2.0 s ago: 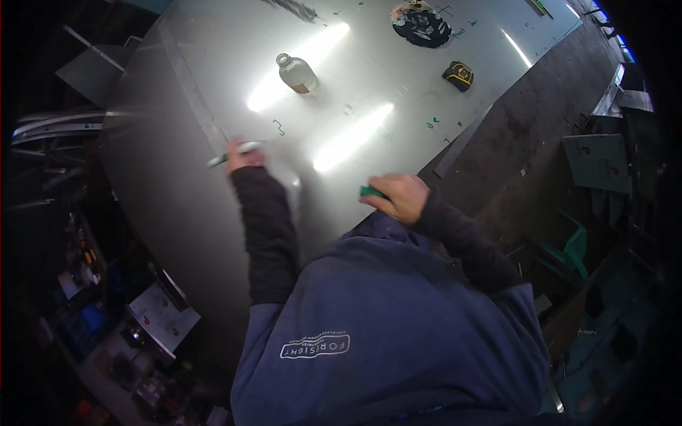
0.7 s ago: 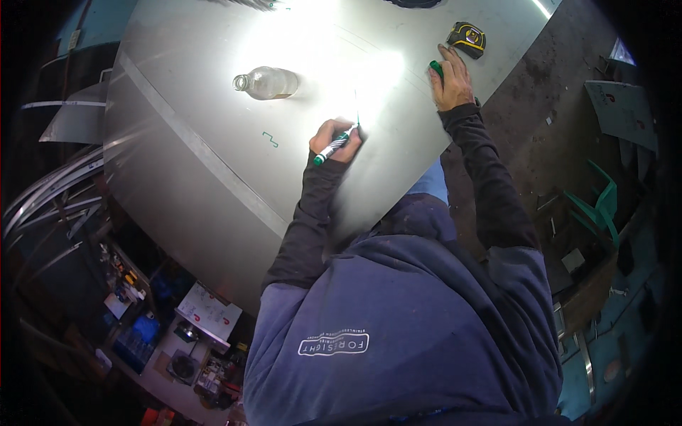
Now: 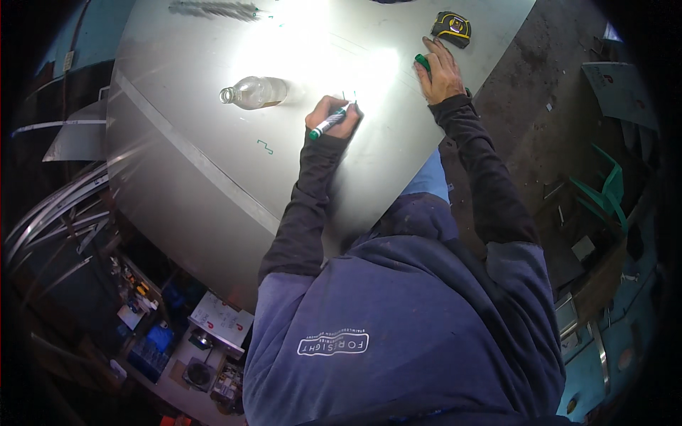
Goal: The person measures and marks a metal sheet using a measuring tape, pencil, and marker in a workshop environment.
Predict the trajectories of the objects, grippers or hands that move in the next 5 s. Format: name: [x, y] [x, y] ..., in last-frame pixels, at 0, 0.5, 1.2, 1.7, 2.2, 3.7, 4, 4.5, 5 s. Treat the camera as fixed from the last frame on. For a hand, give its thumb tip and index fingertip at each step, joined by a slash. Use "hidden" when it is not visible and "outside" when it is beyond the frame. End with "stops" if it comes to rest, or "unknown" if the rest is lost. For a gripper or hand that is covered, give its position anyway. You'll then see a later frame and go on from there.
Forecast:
green and white marker: [331, 120] [331, 116] [331, 109] [335, 127] [341, 143] [332, 129] [324, 109] [322, 111] [330, 109]
left hand: [354, 107]/[342, 105] [356, 102]/[346, 101] [355, 96]/[345, 95] [357, 112]/[348, 112] [362, 126]/[352, 126] [357, 113]/[349, 113] [348, 96]/[339, 97] [347, 95]/[338, 97] [356, 97]/[348, 99]

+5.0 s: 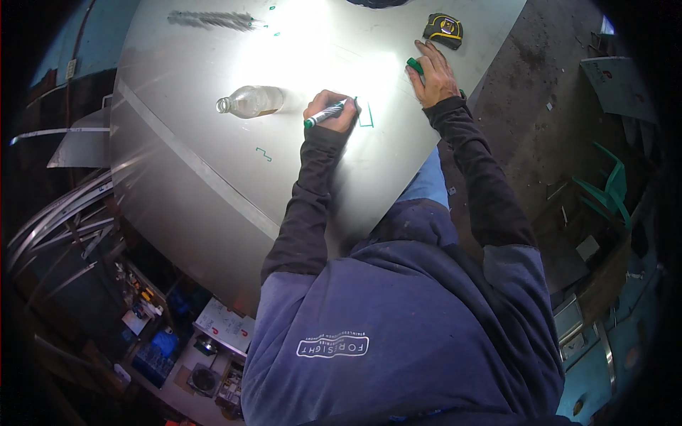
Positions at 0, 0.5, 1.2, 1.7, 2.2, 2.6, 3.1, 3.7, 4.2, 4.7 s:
green and white marker: [328, 113] [330, 141] [305, 176] [339, 142] [307, 132] [309, 118] stops
left hand: [353, 101]/[345, 102] [349, 127]/[341, 127] [322, 155]/[318, 156] [356, 128]/[347, 128] [330, 117]/[325, 119] [333, 112]/[325, 110] [331, 114]/[323, 111] [331, 115]/[322, 114] stops

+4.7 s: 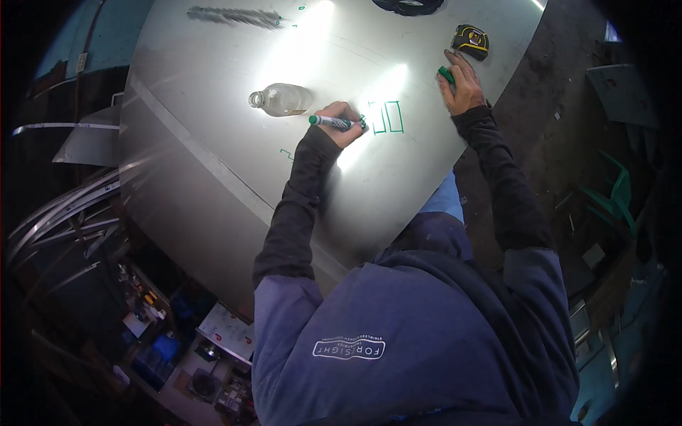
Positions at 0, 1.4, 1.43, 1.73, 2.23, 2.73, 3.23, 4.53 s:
green and white marker: [334, 121] [366, 110] [367, 108] [368, 103] [366, 104] [369, 107] stops
green marker cap: [445, 73] [435, 71] stops
left hand: [359, 125]/[352, 121] [393, 112]/[386, 109] [393, 109]/[386, 107] [393, 106]/[383, 105] [395, 109]/[386, 106] stops

